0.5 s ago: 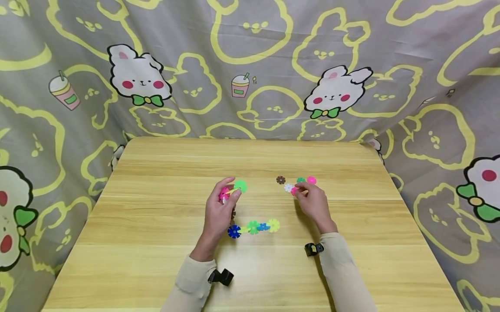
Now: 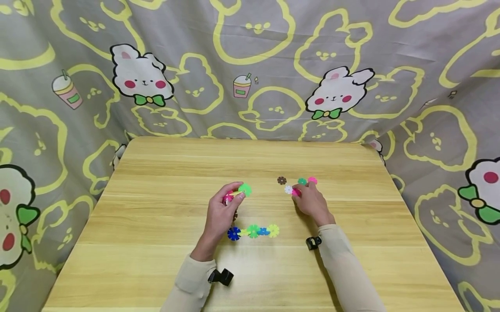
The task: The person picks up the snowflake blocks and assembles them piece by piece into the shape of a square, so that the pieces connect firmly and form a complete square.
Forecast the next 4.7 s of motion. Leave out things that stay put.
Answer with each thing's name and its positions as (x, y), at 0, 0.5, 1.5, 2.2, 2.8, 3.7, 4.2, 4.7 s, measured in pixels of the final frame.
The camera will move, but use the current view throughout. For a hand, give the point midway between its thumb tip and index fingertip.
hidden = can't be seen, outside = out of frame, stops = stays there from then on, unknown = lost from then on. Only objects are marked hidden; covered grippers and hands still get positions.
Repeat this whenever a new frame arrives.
pink snowflake block: (296, 192) (300, 196) (262, 193) (260, 196) stops
right hand: (294, 192) (296, 199) (265, 196) (262, 200) (262, 200) (289, 185) (290, 187) (288, 190)

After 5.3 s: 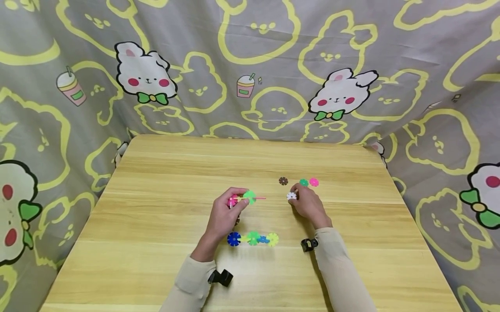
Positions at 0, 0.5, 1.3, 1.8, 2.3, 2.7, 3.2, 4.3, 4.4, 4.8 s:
multicolored snowflake block assembly: (237, 220) (237, 218) (236, 218) (238, 219) (239, 219) (240, 218) (246, 214) (250, 227) stops
pink snowflake block: (260, 198) (260, 196) (258, 196) (259, 196) (258, 196) (259, 196) (261, 192) (239, 197) (238, 198) (235, 199)
white snowflake block: (291, 197) (284, 189) (271, 194) (268, 194) (268, 194) (268, 193) (269, 187) (242, 189) (242, 190) (237, 189)
left hand: (249, 196) (247, 195) (246, 195) (247, 195) (247, 194) (249, 195) (247, 192) (241, 192) (239, 192) (236, 191)
right hand: (291, 197) (283, 189) (270, 193) (268, 195) (268, 195) (267, 194) (272, 188) (308, 173) (314, 175) (316, 181)

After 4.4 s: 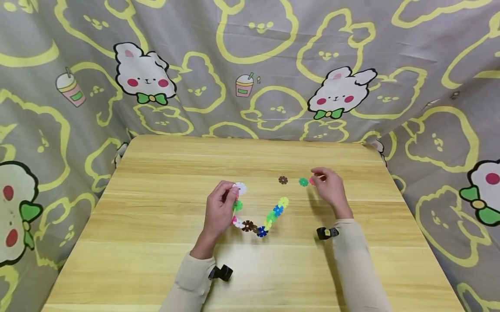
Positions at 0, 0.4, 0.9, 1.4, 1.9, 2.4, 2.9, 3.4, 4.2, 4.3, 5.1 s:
pink snowflake block: (312, 180) (313, 180) (309, 185) (282, 182) (255, 188) (247, 190) (247, 191) (248, 192) (243, 191) stops
right hand: (313, 173) (316, 179) (309, 187) (283, 183) (258, 192) (252, 194) (252, 196) (252, 197) (287, 172) (294, 172) (303, 180)

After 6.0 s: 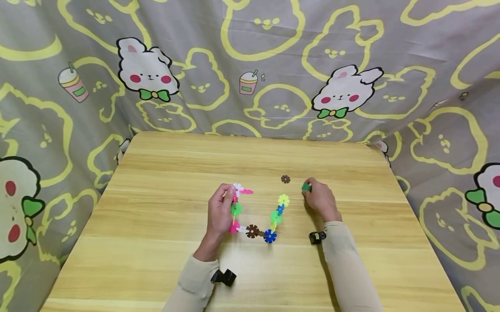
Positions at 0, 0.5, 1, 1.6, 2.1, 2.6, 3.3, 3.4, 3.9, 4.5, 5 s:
white snowflake block: (237, 189) (236, 189) (236, 190) (239, 191) (238, 191) (236, 198) (230, 197) stops
pink snowflake block: (248, 192) (246, 191) (247, 193) (248, 194) (248, 193) (245, 196) (238, 196) stops
green snowflake block: (306, 187) (287, 177) (258, 192) (258, 192) (257, 191) (254, 195) (247, 192) stops
left hand: (235, 192) (234, 192) (234, 192) (237, 193) (238, 192) (252, 194) (245, 192) stops
right hand: (306, 188) (286, 176) (257, 193) (257, 193) (255, 193) (257, 193) (288, 171) (289, 173) (286, 179) (287, 182) (277, 178)

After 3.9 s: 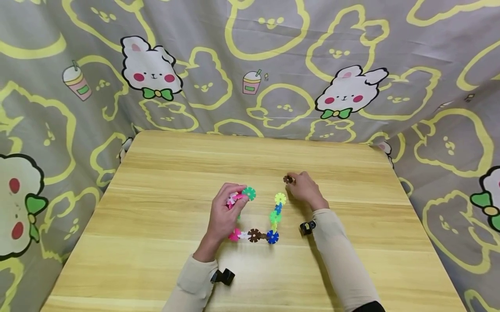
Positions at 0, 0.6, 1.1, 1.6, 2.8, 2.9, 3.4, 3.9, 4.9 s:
brown snowflake block: (288, 179) (290, 182) (282, 176) (264, 189) (264, 197) (264, 196) (259, 190) (259, 190) (265, 197)
right hand: (288, 179) (289, 183) (280, 179) (264, 190) (261, 199) (261, 199) (280, 185) (280, 194) (277, 195)

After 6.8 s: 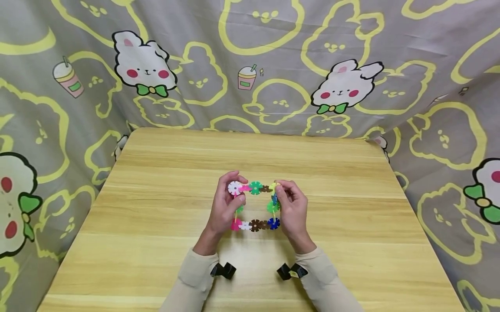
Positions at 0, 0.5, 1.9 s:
white snowflake block: (234, 188) (234, 187) (244, 184)

